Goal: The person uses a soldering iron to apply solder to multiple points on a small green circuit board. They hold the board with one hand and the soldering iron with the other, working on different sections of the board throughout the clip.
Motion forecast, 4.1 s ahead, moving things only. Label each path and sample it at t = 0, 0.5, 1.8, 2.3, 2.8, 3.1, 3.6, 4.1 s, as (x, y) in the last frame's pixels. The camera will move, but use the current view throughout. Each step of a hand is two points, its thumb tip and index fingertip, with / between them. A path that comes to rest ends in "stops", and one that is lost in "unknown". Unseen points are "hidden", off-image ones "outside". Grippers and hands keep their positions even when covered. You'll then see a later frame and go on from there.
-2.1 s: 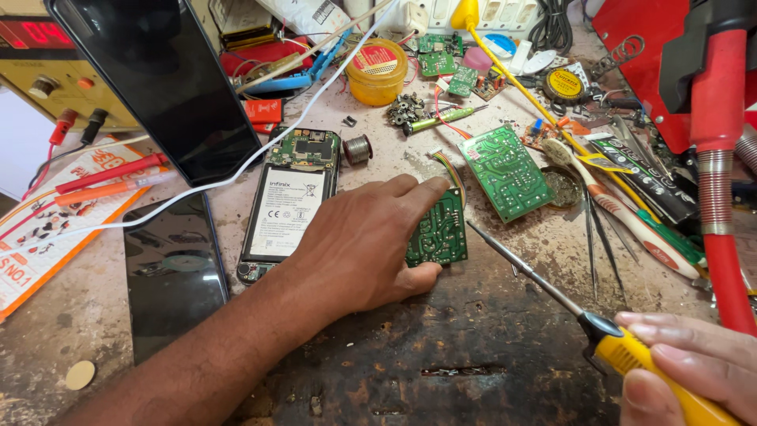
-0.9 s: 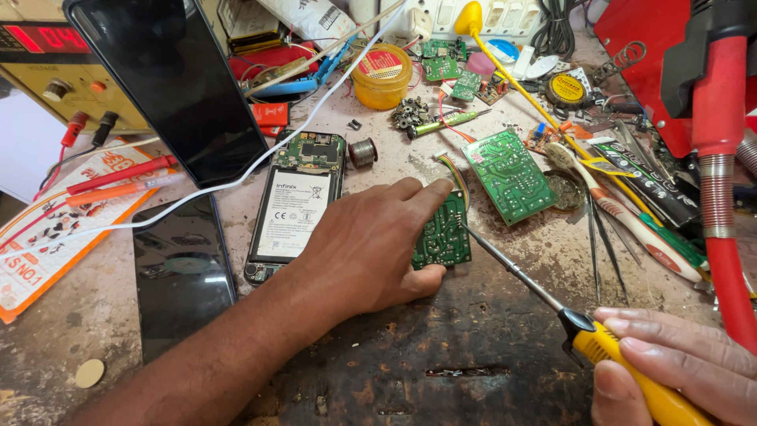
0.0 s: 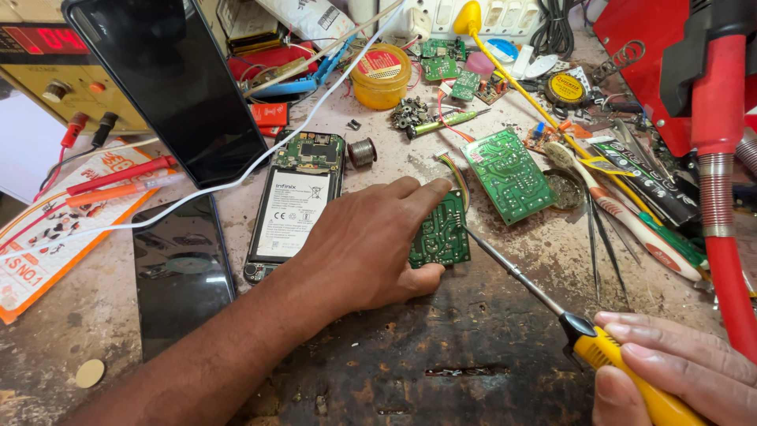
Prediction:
right hand: (601, 353)/(632, 346) (578, 354)/(620, 354) (629, 374)/(635, 339) (611, 375)/(629, 347) (603, 371)/(640, 362) (599, 373)/(632, 357) (596, 367)/(635, 355) (582, 373)/(620, 354)

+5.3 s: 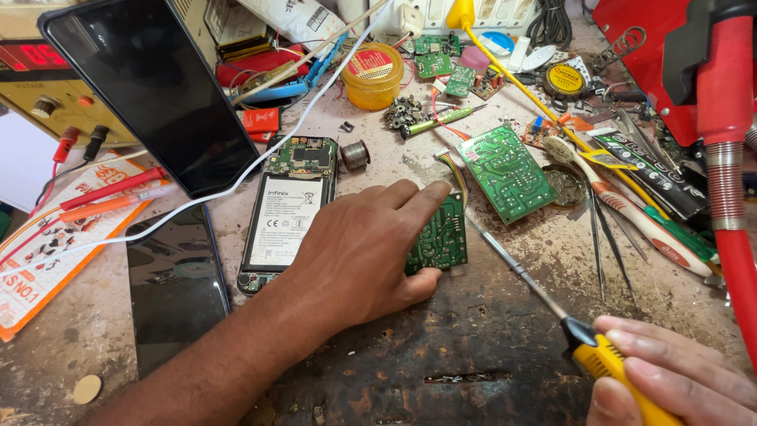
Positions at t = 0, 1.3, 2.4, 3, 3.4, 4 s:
green circuit board with ribbon cable: (440, 234) (434, 228) (531, 256) (508, 262) (508, 254) (488, 250)
yellow soldering iron: (588, 347) (572, 343) (600, 188) (590, 182) (574, 176) (567, 183)
left hand: (431, 277)/(440, 182) (429, 271)/(429, 185) (497, 255)/(495, 241) (493, 259)/(493, 249) (490, 295)/(497, 239) (467, 261)/(467, 242)
right hand: (589, 373)/(629, 352) (576, 360)/(620, 351) (475, 284)/(577, 218) (443, 298)/(562, 215) (439, 304)/(545, 211) (441, 317)/(546, 211)

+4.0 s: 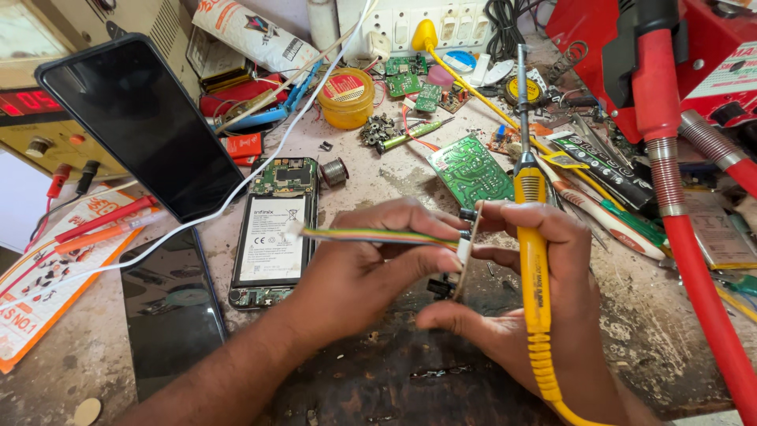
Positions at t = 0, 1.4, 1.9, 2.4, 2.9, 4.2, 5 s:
green circuit board with ribbon cable: (465, 252) (416, 216) (420, 221) (424, 223) (424, 223) (428, 246) (433, 243)
yellow soldering iron: (529, 185) (588, 310) (594, 327) (591, 329) (589, 325) (681, 339) (690, 327)
left hand: (447, 263)/(446, 246) (389, 176)/(393, 196) (399, 183)/(395, 201) (399, 185)/(402, 204) (401, 182)/(399, 201) (431, 208)/(426, 230) (441, 197)/(434, 220)
right hand: (426, 319)/(513, 211) (626, 324)/(567, 317) (653, 338)/(592, 335) (627, 366)/(601, 329) (633, 362)/(605, 324) (665, 334)/(635, 310) (677, 331)/(644, 308)

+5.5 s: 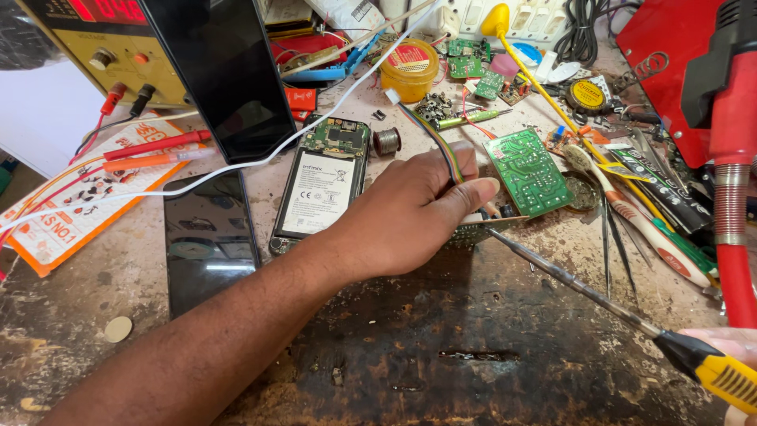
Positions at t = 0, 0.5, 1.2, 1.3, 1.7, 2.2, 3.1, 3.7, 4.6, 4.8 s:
green circuit board with ribbon cable: (473, 231) (473, 230) (477, 229) (477, 229) (477, 230) (477, 231) (474, 237) (489, 229) (497, 239) (497, 243)
yellow soldering iron: (700, 361) (691, 369) (697, 369) (693, 369) (696, 369) (697, 371) (693, 374) (744, 376) (728, 397) (734, 400)
left hand: (492, 187)/(469, 208) (485, 187)/(471, 205) (484, 182)/(464, 188) (484, 182)/(465, 185) (482, 185)/(466, 193) (488, 187)/(469, 188) (493, 190)/(472, 209) (494, 193)/(465, 218) (493, 209)/(491, 206) (493, 215)/(489, 213)
right hand: (689, 363)/(657, 337) (691, 363)/(658, 338) (695, 363)/(662, 341) (696, 364)/(663, 341) (698, 365)/(665, 342) (700, 363)/(666, 343) (701, 362)/(665, 340) (700, 359)/(665, 340) (699, 348)/(665, 332) (697, 344)/(663, 327)

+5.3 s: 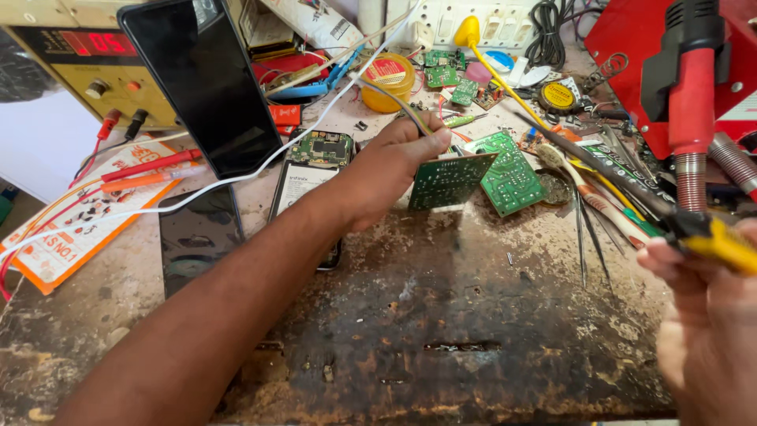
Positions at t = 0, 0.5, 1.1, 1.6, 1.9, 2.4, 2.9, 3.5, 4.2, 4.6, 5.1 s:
green circuit board with ribbon cable: (450, 181) (454, 191) (453, 194) (454, 193) (455, 193) (455, 194) (455, 194) stops
yellow soldering iron: (700, 234) (658, 248) (634, 259) (627, 257) (628, 256) (622, 265) (631, 264) stops
left hand: (446, 133)/(454, 137) (452, 147)/(471, 152) (449, 146)/(454, 152) (450, 147)/(460, 153) (452, 146)/(466, 151) (453, 148)/(465, 153) (453, 148)/(467, 153) (454, 149)/(471, 149) (452, 149)/(467, 162) (457, 150)/(468, 154) (459, 150)/(470, 155)
right hand: (741, 276)/(716, 252) (708, 278)/(692, 268) (704, 297)/(697, 281) (696, 297)/(692, 278) (692, 297)/(691, 279) (692, 303)/(693, 283) (682, 304)/(687, 284) (670, 302)/(679, 283) stops

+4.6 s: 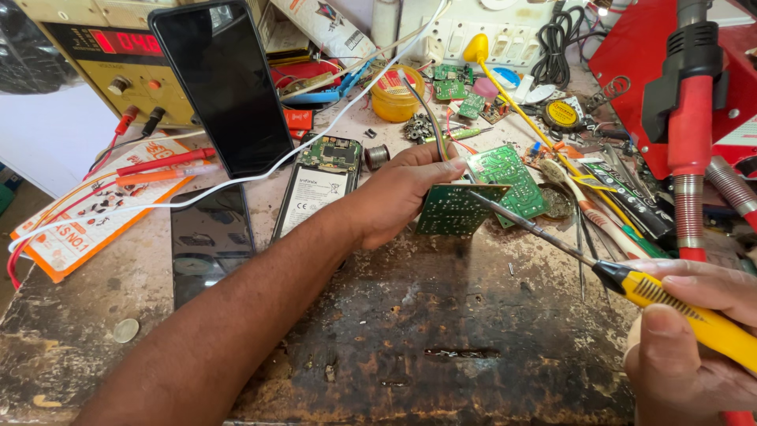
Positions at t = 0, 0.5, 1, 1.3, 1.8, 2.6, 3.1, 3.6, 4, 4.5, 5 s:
right hand: (666, 323)/(678, 305) (669, 322)/(677, 304) (670, 327)/(676, 310) (667, 325)/(676, 307) (654, 319)/(676, 305) (657, 318)/(675, 305) (664, 325)/(684, 311) (655, 317)/(678, 302) (658, 320)/(678, 308) (657, 320)/(673, 306) (651, 317)/(667, 302)

